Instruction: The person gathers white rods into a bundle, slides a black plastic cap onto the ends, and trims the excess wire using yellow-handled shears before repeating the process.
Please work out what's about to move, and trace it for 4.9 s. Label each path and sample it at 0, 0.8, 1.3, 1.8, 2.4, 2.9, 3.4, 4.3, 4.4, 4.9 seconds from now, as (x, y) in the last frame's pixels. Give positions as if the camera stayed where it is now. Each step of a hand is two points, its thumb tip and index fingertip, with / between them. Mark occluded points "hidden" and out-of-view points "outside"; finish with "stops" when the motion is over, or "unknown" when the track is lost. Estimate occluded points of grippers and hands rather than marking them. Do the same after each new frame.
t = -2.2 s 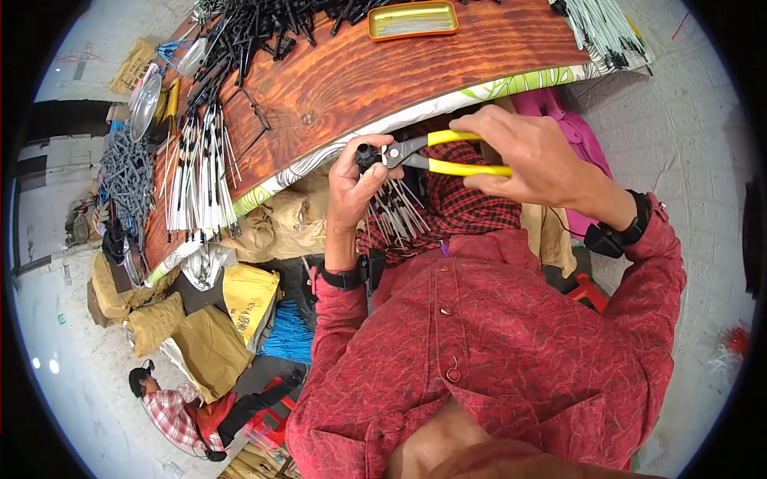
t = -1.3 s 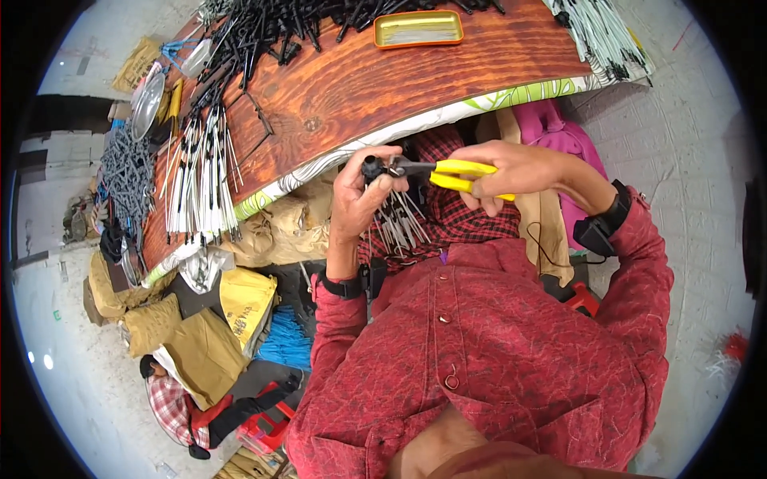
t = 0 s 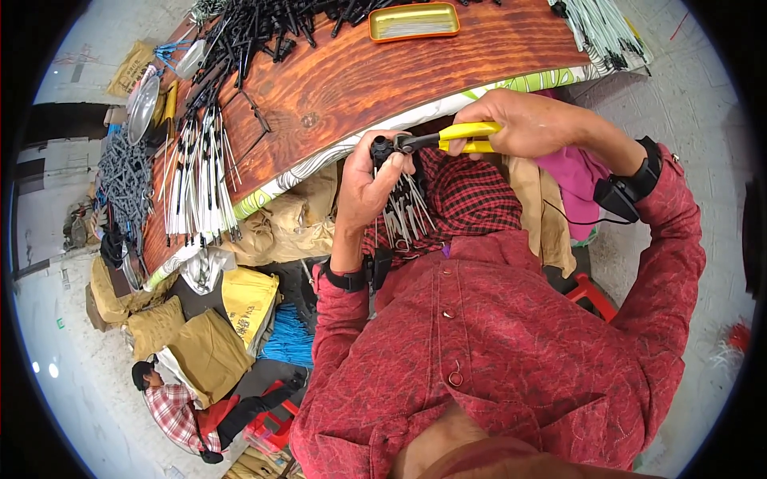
yellow-handled wire cutters: (446, 140) (439, 157) (443, 156) (440, 156) (442, 171) (426, 142) (389, 152) (379, 143) (380, 140) (388, 135)
bundle of white rods with black cap: (399, 195) (392, 199) (394, 198) (392, 198) (390, 201) (382, 202) (358, 197) (361, 190) (362, 188) (366, 182)
left hand: (400, 155)/(403, 140) (387, 157)/(390, 141) (391, 159)/(393, 142) (388, 159)/(392, 142) (386, 167)/(393, 140) (369, 177)/(375, 142) (317, 174)/(331, 146) (317, 158)/(332, 120) (326, 159)/(332, 120) (350, 148)/(348, 116)
right hand: (475, 152)/(456, 154) (446, 164)/(446, 164) (447, 162)/(449, 163) (443, 162)/(446, 163) (429, 175)/(445, 187) (414, 150)/(427, 159) (378, 178)/(378, 160) (364, 165)/(365, 145) (364, 163)/(364, 143) (372, 155)/(376, 137)

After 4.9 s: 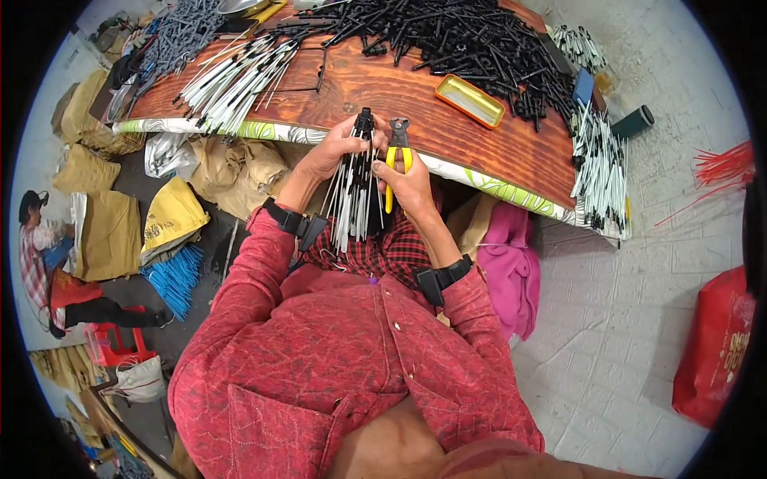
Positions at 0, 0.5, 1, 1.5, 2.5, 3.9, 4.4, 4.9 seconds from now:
yellow-handled wire cutters: (398, 158) (396, 155) (399, 156) (457, 138) stops
left hand: (369, 144)/(383, 125) (362, 141)/(382, 124) (368, 139)/(381, 123) (366, 141)/(390, 122) (374, 151)/(390, 130) (377, 138)/(389, 140) (375, 135)/(385, 138) (372, 136)/(381, 136)
right hand: (374, 165)/(386, 156) (373, 162)/(384, 152) (384, 161)/(395, 158) (447, 140)/(465, 128) (378, 158)/(379, 156) (383, 161)/(388, 164) (384, 155)/(386, 159) (380, 155)/(389, 159)

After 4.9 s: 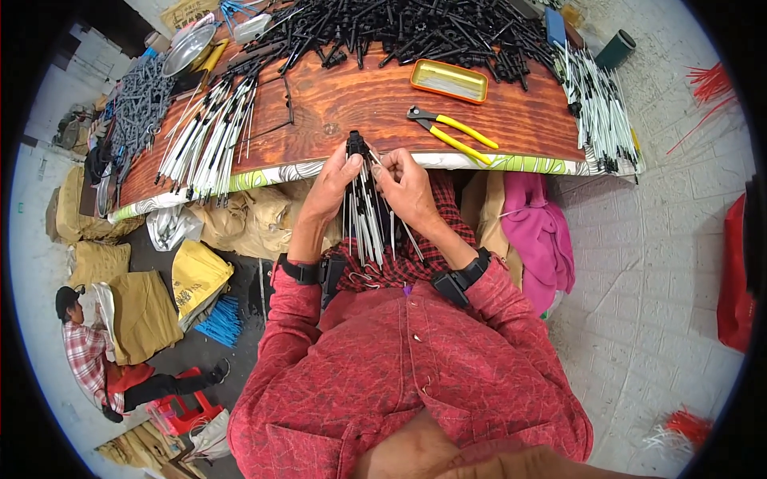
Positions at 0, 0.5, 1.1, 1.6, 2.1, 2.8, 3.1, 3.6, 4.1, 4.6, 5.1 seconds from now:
yellow-handled wire cutters: (451, 132) (451, 132) (451, 132) (451, 132) (451, 132) (449, 133) (441, 147) (420, 190) (426, 188) stops
bundle of white rods with black cap: (364, 196) (361, 199) (365, 200) (364, 201) (366, 200) (362, 199) (361, 201) (374, 204) stops
left hand: (361, 155)/(370, 150) (348, 158)/(361, 151) (352, 155)/(363, 145) (351, 152)/(358, 140) (353, 153)/(360, 138) (346, 154)/(355, 140) (346, 155)/(356, 142) (365, 164)/(370, 145) (384, 177)/(381, 148) (388, 182)/(385, 155) (380, 187)/(383, 152)
right hand: (375, 168)/(386, 169) (367, 173)/(371, 172) (369, 175)/(384, 160) (375, 167)/(372, 158) (369, 169)/(363, 155) (460, 152)/(463, 134) (445, 164)/(447, 174) (429, 210)/(429, 218) (452, 214)/(428, 217) (461, 210)/(434, 212) (455, 216)/(431, 219)

